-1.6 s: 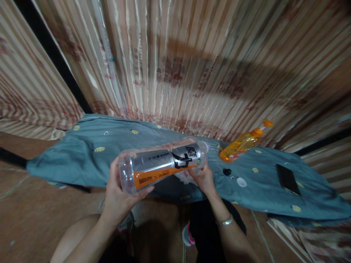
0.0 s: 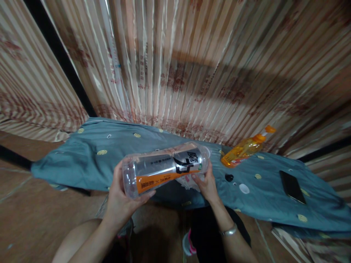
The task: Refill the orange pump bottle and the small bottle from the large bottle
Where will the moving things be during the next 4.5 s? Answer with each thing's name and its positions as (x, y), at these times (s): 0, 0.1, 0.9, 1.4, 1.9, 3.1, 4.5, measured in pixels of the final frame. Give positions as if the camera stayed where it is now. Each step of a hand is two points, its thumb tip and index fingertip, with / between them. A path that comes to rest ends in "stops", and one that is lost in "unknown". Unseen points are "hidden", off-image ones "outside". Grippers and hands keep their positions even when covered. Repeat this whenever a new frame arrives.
right hand: (191, 173)/(205, 156) (192, 173)/(206, 156) (191, 171)/(206, 153) (190, 172)/(204, 155) (191, 171)/(199, 158) stops

